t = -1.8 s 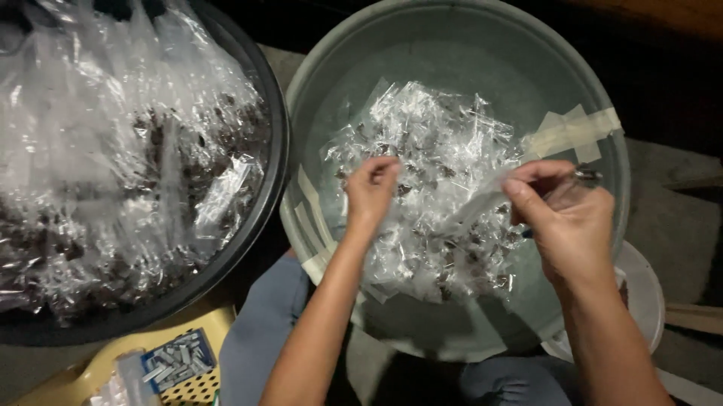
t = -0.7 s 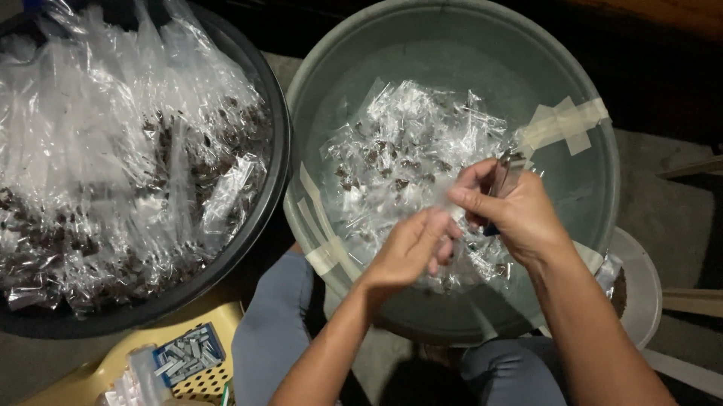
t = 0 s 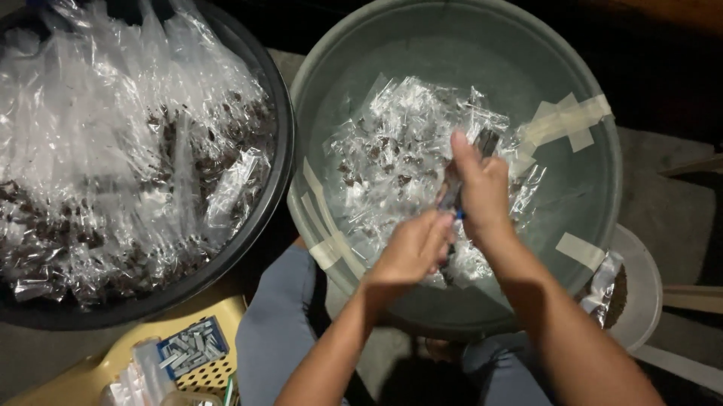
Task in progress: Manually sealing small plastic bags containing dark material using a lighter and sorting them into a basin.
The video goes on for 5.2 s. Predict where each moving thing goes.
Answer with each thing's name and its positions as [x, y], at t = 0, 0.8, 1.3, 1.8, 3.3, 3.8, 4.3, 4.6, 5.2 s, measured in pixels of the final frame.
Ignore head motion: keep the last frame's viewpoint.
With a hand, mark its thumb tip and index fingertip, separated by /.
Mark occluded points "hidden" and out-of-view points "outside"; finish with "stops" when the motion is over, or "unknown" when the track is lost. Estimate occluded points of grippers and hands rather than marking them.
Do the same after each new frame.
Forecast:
blue and metal stapler: [469, 171] [514, 157] [507, 162] [526, 161] [490, 167] [539, 145] [516, 158] [506, 164] [494, 168]
bunch of small clear filled bags: [438, 237] [32, 158] hidden hidden hidden hidden hidden hidden hidden
bunch of small clear filled bags: hidden hidden hidden hidden [441, 198] [476, 172] [455, 188] [448, 187] [441, 190]
left hand: [446, 220]/[449, 245] [83, 123]/[12, 102] [90, 110]/[17, 93] [397, 188]/[377, 179] [448, 189]/[442, 128] [414, 177]/[397, 182] [428, 160]/[419, 154] [444, 170]/[432, 164] [437, 177]/[426, 170]
right hand: [465, 129]/[451, 174] [508, 122]/[495, 147] [489, 138]/[477, 158] [503, 137]/[491, 151] [449, 176]/[452, 164] [495, 143]/[498, 140] [471, 156]/[478, 152] [463, 162]/[465, 145] [452, 168]/[456, 151]

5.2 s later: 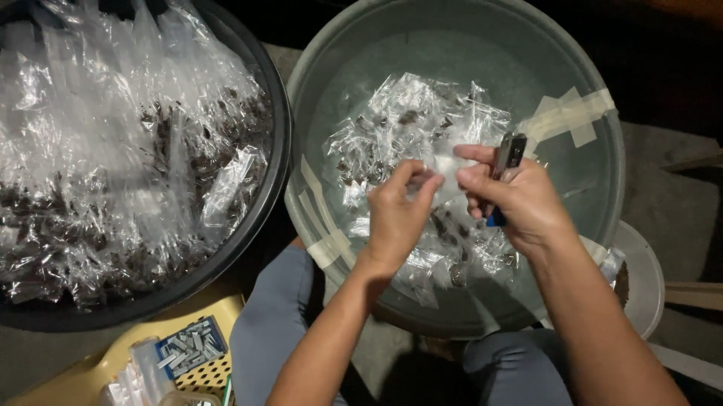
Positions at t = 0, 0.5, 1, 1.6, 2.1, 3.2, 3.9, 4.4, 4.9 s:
blue and metal stapler: [505, 173] [502, 172] [464, 190] [507, 172] [676, 152] [634, 153] [565, 153] [543, 160] [527, 175]
bunch of small clear filled bags: [448, 194] [450, 206] [430, 214] [452, 204] [540, 182] [522, 169] [494, 180] [458, 196] [447, 198]
left hand: [445, 180]/[433, 174] [441, 198]/[444, 187] [379, 146]/[355, 127] [436, 200]/[422, 142] [428, 221]/[435, 220] [402, 161]/[401, 158] [439, 143]/[434, 133] [426, 166]/[442, 134] [410, 161]/[428, 137]
right hand: [462, 172]/[465, 154] [458, 192]/[464, 176] [437, 207]/[455, 207] [457, 184]/[461, 172] [600, 137]/[615, 131] [571, 141]/[584, 136] [526, 159]/[530, 137] [489, 160]/[494, 154] [475, 187]/[475, 164]

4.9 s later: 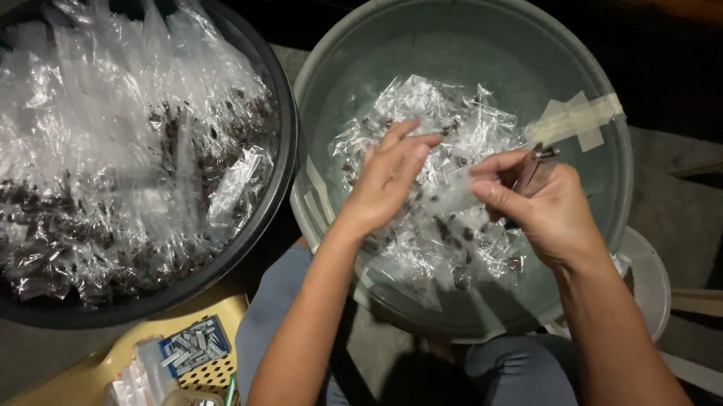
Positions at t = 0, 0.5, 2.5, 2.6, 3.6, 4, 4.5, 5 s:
blue and metal stapler: [531, 178] [516, 187] [497, 202] [488, 205] [593, 161] [545, 193] [499, 197] [482, 210]
bunch of small clear filled bags: [450, 201] [446, 225] [57, 149] [62, 155] hidden hidden hidden hidden
left hand: [413, 164]/[431, 139] [441, 182]/[451, 189] [40, 164]/[38, 150] [80, 176]/[31, 162] [434, 190]/[386, 171] [428, 205]/[425, 202] [421, 178]/[383, 126] [432, 234]/[437, 245]
right hand: [478, 190]/[478, 167] [467, 210]/[458, 179] [478, 207]/[491, 213] [468, 216]/[487, 221] [542, 162]/[555, 140] [538, 208]/[540, 202] [486, 221]/[489, 204] [472, 232]/[482, 224]

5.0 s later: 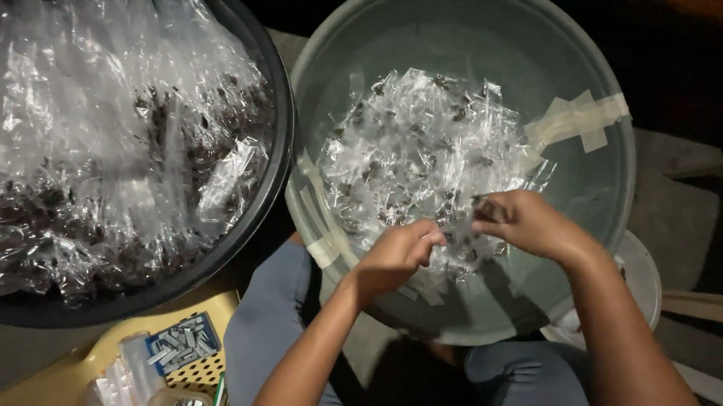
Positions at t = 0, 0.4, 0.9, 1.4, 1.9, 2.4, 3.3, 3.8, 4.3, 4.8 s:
blue and metal stapler: [490, 210] [591, 166] [599, 153] [542, 170] [557, 169] [550, 177] [621, 166] [541, 182] [605, 172] [571, 177]
bunch of small clear filled bags: [455, 235] [502, 189] [512, 173] [466, 191] [467, 190] [476, 212] [511, 186] [470, 212] [490, 164] [485, 202]
left hand: [439, 234]/[443, 245] [410, 188]/[408, 166] [417, 161]/[415, 165] [454, 154]/[454, 134] [454, 171]/[468, 170] [480, 219]/[486, 225] [399, 158]/[400, 157] [474, 204]/[483, 196] [373, 177]/[358, 169] [391, 151]/[390, 148]
right hand: [479, 233]/[489, 225] [534, 168]/[538, 163] [543, 149]/[550, 137] [495, 178]/[493, 143] [502, 160]/[499, 149] [501, 183]/[504, 173] [557, 166]/[562, 161] [489, 187]/[495, 177] [537, 168]/[545, 158] [513, 178]/[516, 167]

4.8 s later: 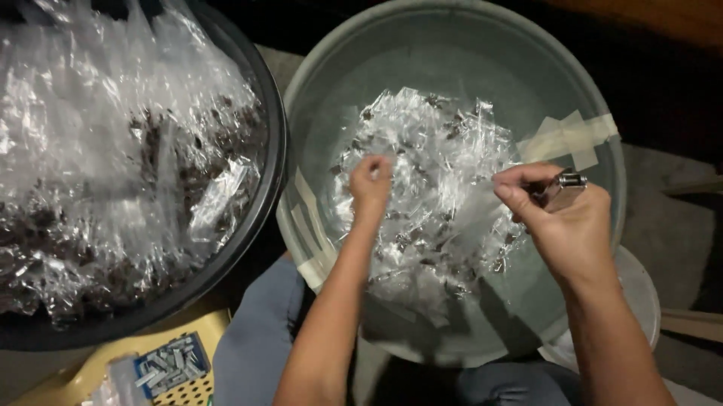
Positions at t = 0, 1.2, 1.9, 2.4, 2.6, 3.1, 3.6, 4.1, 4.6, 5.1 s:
blue and metal stapler: [556, 192] [498, 199] [526, 202] [517, 207] [529, 194] [500, 190] [531, 176] [544, 168] [549, 175] [557, 176]
bunch of small clear filled bags: [474, 217] [444, 232] [449, 230] [443, 245] [450, 235] [437, 235] [438, 248] [27, 149] [30, 144] hidden
left hand: [385, 165]/[384, 161] [409, 164]/[394, 131] [432, 204]/[438, 164] [458, 274]/[454, 183] [449, 228]/[463, 255] [444, 226]/[445, 249] [384, 288]/[393, 299] [64, 120]/[5, 99] [54, 101]/[29, 92] [383, 179]/[366, 190]
right hand: [501, 193]/[503, 182] [446, 211]/[457, 211] [472, 215]/[467, 193] [461, 224]/[466, 216] [472, 195]/[483, 182] [497, 152]/[459, 172] [540, 137]/[525, 162] [536, 137]/[523, 157] [533, 143]/[519, 152] [528, 153]/[521, 156]

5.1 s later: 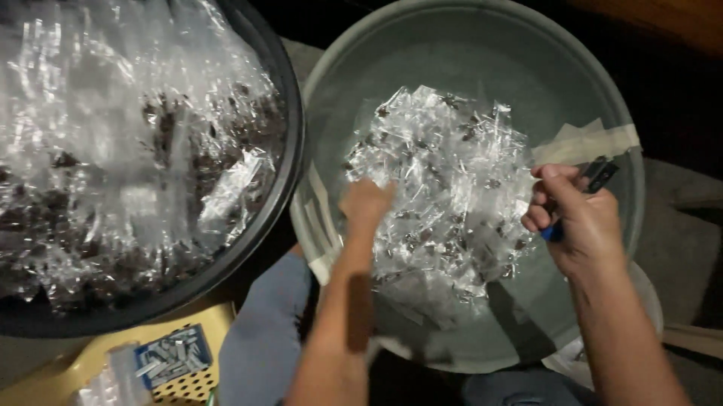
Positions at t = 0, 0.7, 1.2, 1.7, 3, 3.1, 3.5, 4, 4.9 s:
blue and metal stapler: [581, 197] [540, 203] [635, 196] [659, 193] [618, 191] [670, 196] [686, 212] [523, 209] [579, 201]
bunch of small clear filled bags: hidden [478, 246] [524, 220] [540, 214] [499, 212] [518, 209] [529, 223] [463, 243] [488, 229]
left hand: [388, 184]/[370, 194] [485, 226]/[492, 235] [440, 252]/[442, 260] [440, 182]/[414, 169] [447, 227]/[450, 192] [435, 217]/[432, 185] [411, 188]/[403, 167] [462, 218]/[455, 199] [448, 253]/[479, 223]
right hand: [551, 170]/[542, 172] [494, 211]/[492, 206] [581, 175]/[587, 164] [589, 176]/[600, 165] [568, 171]/[578, 171] [625, 159]/[639, 167] [606, 184]/[620, 184] [471, 209]/[478, 201] [524, 200]/[528, 193]

